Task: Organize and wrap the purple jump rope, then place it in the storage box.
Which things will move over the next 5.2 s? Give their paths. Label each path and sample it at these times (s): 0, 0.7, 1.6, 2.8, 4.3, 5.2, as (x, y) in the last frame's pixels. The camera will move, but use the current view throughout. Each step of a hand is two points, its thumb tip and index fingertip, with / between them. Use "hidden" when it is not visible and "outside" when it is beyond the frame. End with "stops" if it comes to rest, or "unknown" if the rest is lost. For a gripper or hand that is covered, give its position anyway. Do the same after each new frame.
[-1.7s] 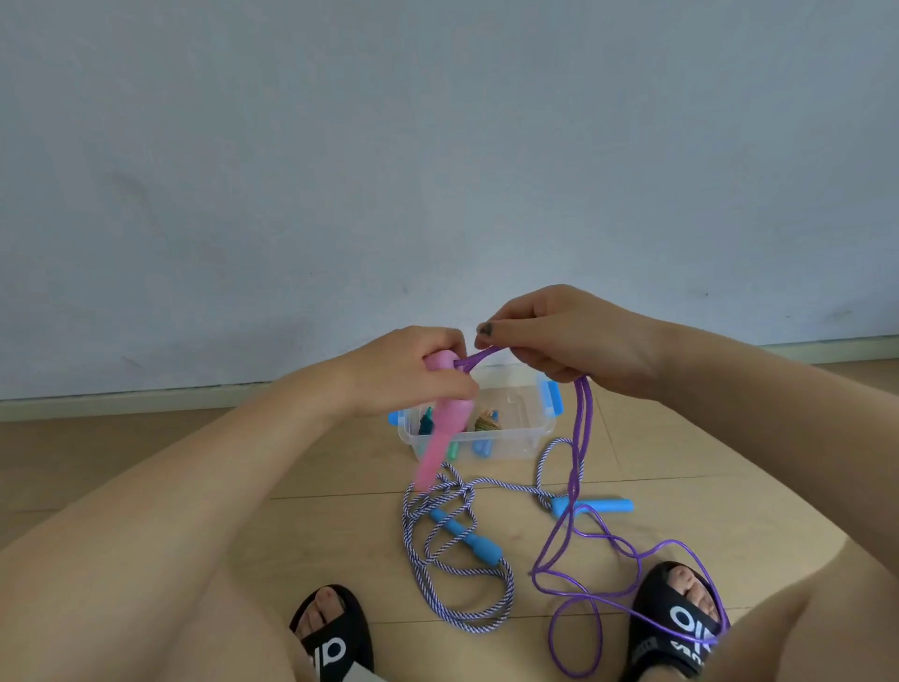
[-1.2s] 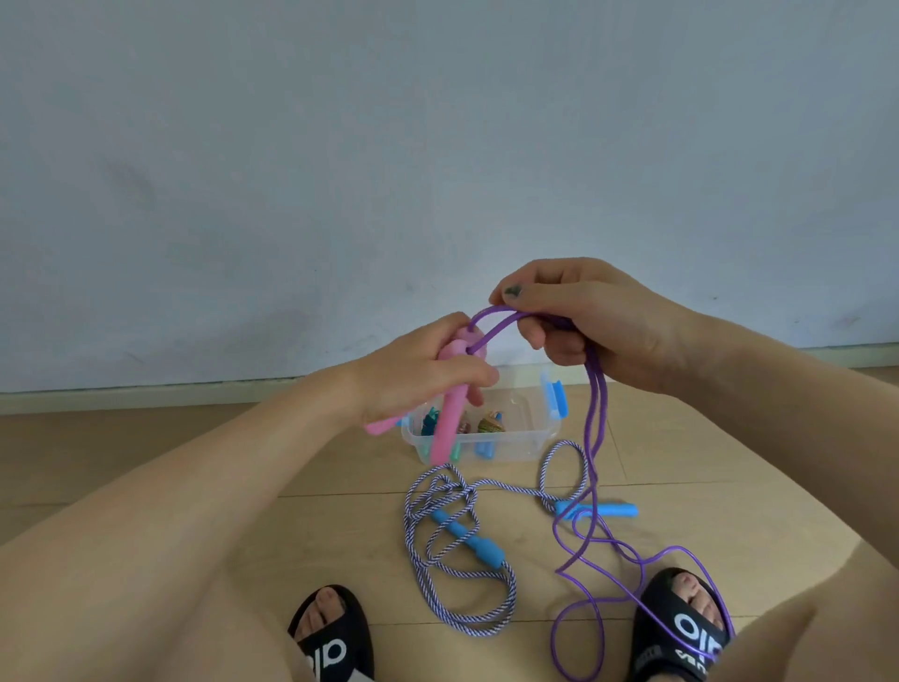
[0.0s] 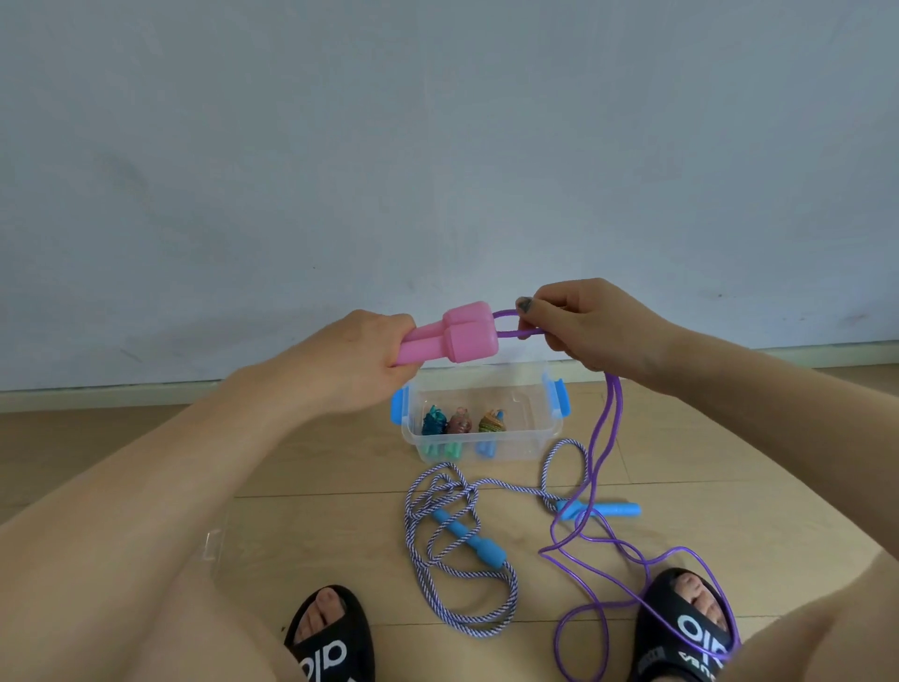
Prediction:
purple jump rope with pink handles: (447, 340) (429, 321) (514, 426) (477, 410) (523, 467) (443, 406)
left hand: (416, 353)/(399, 359) (419, 355)/(401, 358) (469, 414)/(462, 398) (429, 399)/(427, 391) (489, 450)/(474, 438) (423, 408)/(393, 413)
right hand: (518, 298)/(527, 343) (524, 416)/(519, 387) (490, 384)/(515, 383) (462, 317)/(548, 337) (461, 347)/(537, 354) (461, 395)/(535, 410)

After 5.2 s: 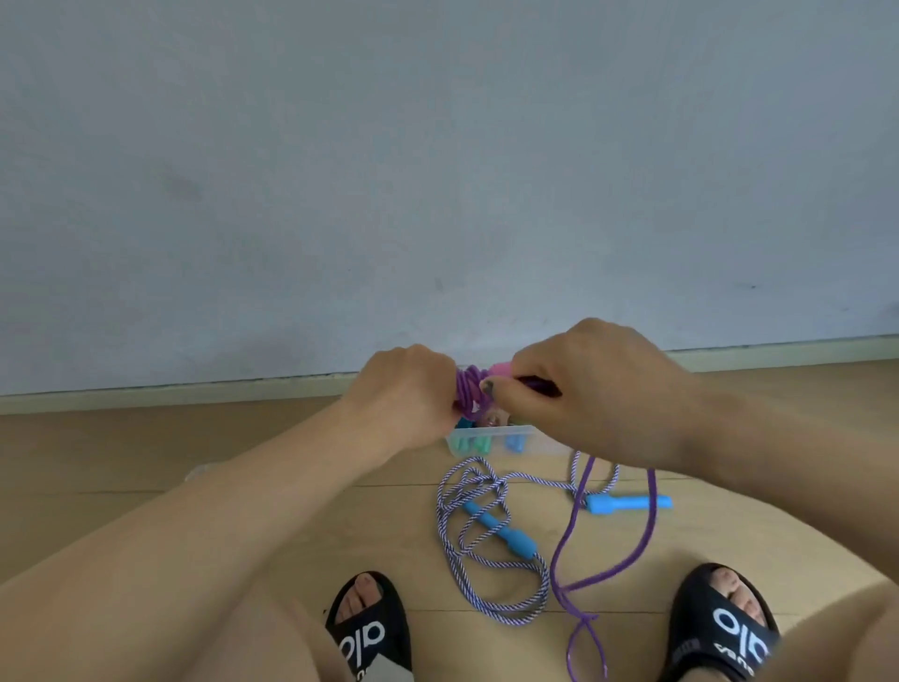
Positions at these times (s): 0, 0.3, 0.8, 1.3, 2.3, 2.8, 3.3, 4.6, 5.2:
purple jump rope with pink handles: (475, 389) (487, 414) (540, 424) (499, 347) (480, 373) (541, 420) (442, 332) (446, 336) (535, 433)
left hand: (455, 395)/(428, 399) (476, 416)/(451, 418) (537, 431)/(512, 421) (488, 396)/(471, 409) (427, 410)/(429, 391) (510, 422)/(505, 407) (408, 356)/(395, 361) (419, 371)/(408, 373) (497, 440)/(510, 416)
right hand: (492, 374)/(562, 388) (507, 378)/(575, 390) (487, 352)/(553, 365) (529, 360)/(540, 370) (478, 371)/(514, 379) (480, 345)/(549, 348) (493, 391)/(524, 439) (485, 387)/(527, 425) (480, 349)/(546, 358)

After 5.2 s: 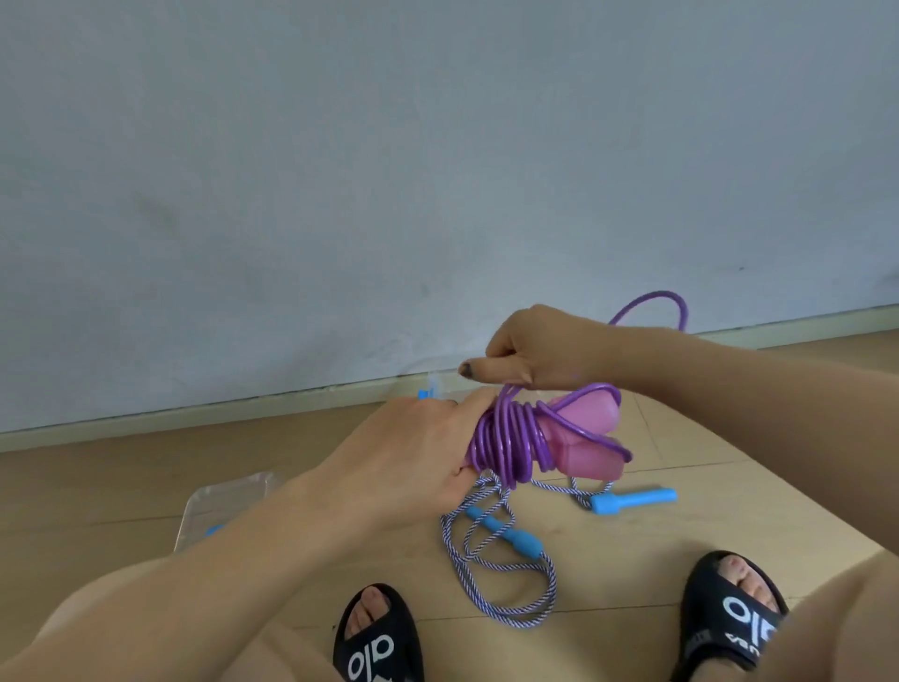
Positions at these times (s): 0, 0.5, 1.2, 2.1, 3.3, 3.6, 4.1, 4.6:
purple jump rope with pink handles: (520, 439) (449, 372) (505, 444) (508, 421) (484, 386) (482, 391) (479, 399) (471, 395)
left hand: (481, 448)/(490, 425) (431, 409)/(428, 415) (472, 456)/(467, 439) (531, 449)/(517, 371) (480, 352)/(488, 332) (482, 361)/(471, 355) (474, 352)/(474, 352) (465, 347)/(469, 359)
right hand: (460, 357)/(527, 360) (520, 413)/(522, 413) (473, 384)/(510, 388) (498, 395)/(503, 435) (498, 294)/(501, 319) (496, 305)/(498, 309) (515, 338)/(502, 329) (508, 337)/(501, 343)

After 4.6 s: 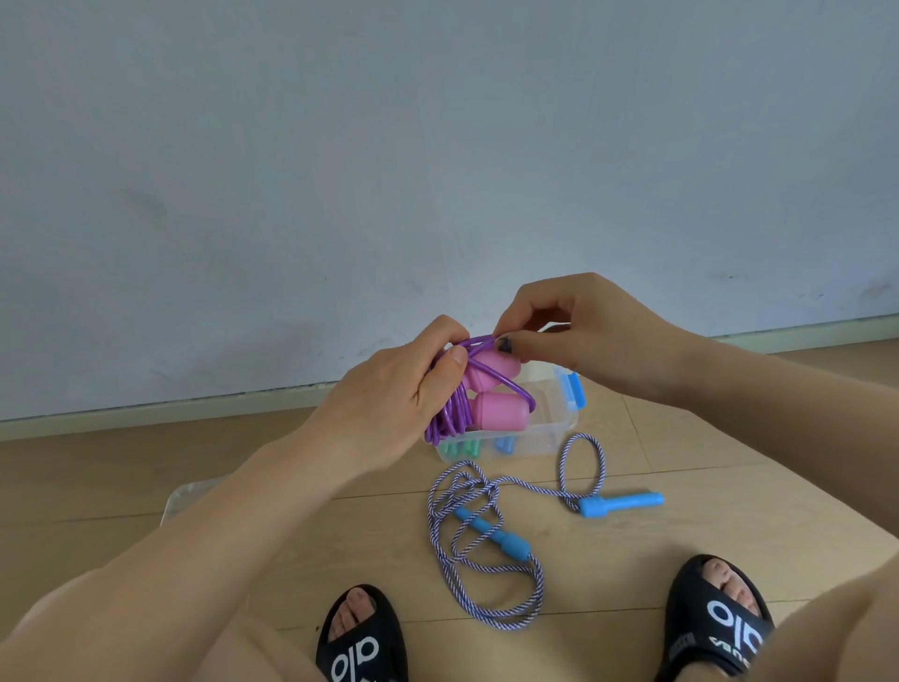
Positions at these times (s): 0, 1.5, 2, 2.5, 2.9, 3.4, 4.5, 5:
purple jump rope with pink handles: (468, 397) (464, 397) (464, 392) (474, 394) (467, 368) (503, 348) (526, 379) (536, 402)
left hand: (463, 347)/(467, 360) (455, 337)/(482, 342) (458, 329)/(486, 342) (468, 334)/(463, 378) (455, 311)/(466, 372) (478, 304)/(518, 341) (487, 425)/(492, 416) (495, 535)/(510, 525)
right hand: (507, 339)/(500, 345) (483, 330)/(470, 327) (493, 346)/(493, 335) (481, 336)/(517, 368) (496, 299)/(498, 291) (486, 337)/(487, 347) (524, 396)/(529, 396) (616, 501)/(605, 480)

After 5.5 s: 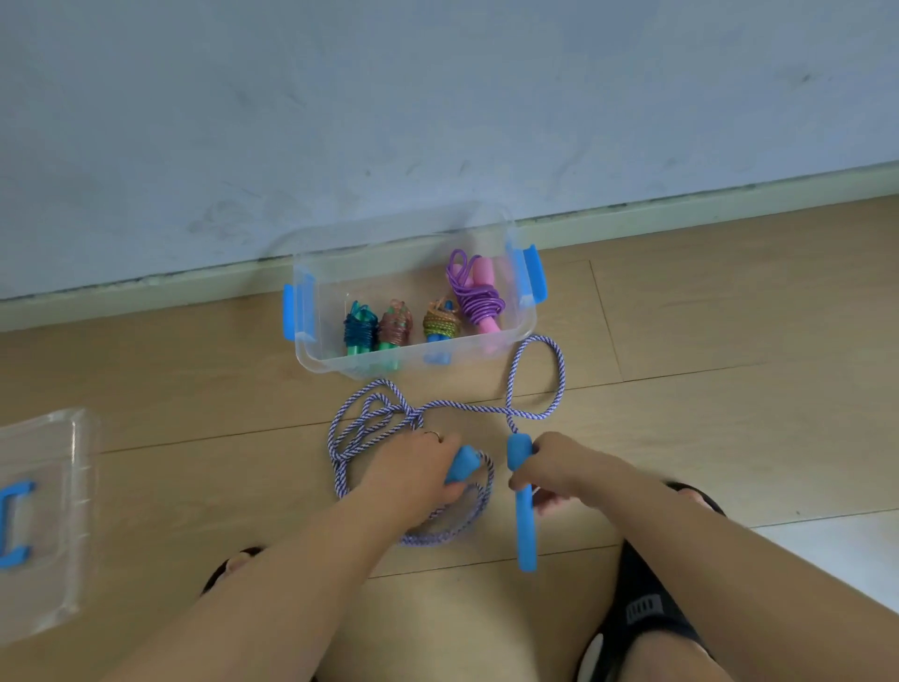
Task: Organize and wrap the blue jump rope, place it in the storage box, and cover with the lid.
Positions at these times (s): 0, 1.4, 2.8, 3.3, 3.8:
striped jump rope with blue handles: (461, 461) (149, 427) (163, 170) (107, 137) (206, 256)
left hand: (466, 477)/(452, 451) outside/(110, 474) (85, 245)/outside (76, 241)/(3, 283) (92, 272)/(22, 269)
right hand: (517, 482)/(527, 468) (271, 507)/(320, 471) unknown

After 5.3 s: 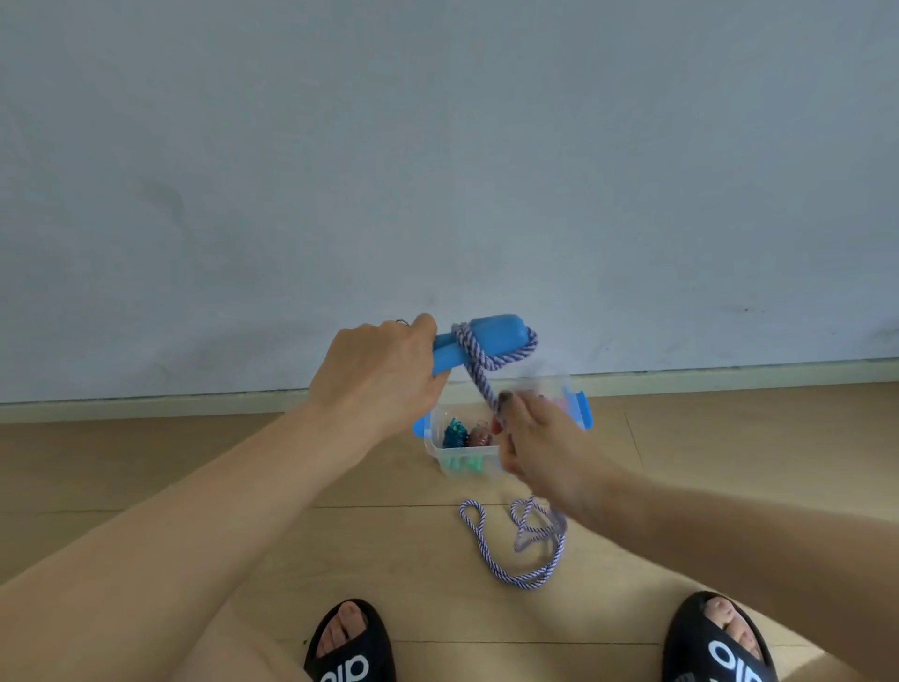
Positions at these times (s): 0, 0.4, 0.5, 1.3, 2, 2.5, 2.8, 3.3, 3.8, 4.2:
striped jump rope with blue handles: (475, 346) (471, 409) (499, 429) (480, 356) (534, 444) (552, 452) (530, 418) (458, 413) (544, 452) (480, 370)
left hand: (440, 347)/(418, 343) (420, 424)/(423, 406) (444, 412)/(447, 396) (440, 365)/(422, 360) (480, 424)/(476, 416) (523, 447)/(494, 431) (518, 441)/(475, 410) (416, 404)/(419, 383) (526, 478)/(490, 418) (467, 402)/(434, 352)
right hand: (502, 407)/(493, 434) (471, 398)/(525, 422) (475, 361)/(539, 381) (491, 406)/(508, 452) (463, 340)/(543, 347) (472, 360)/(538, 365) (493, 400)/(490, 400) (451, 414)/(514, 459) (457, 339)/(529, 357) (476, 412)/(494, 471)

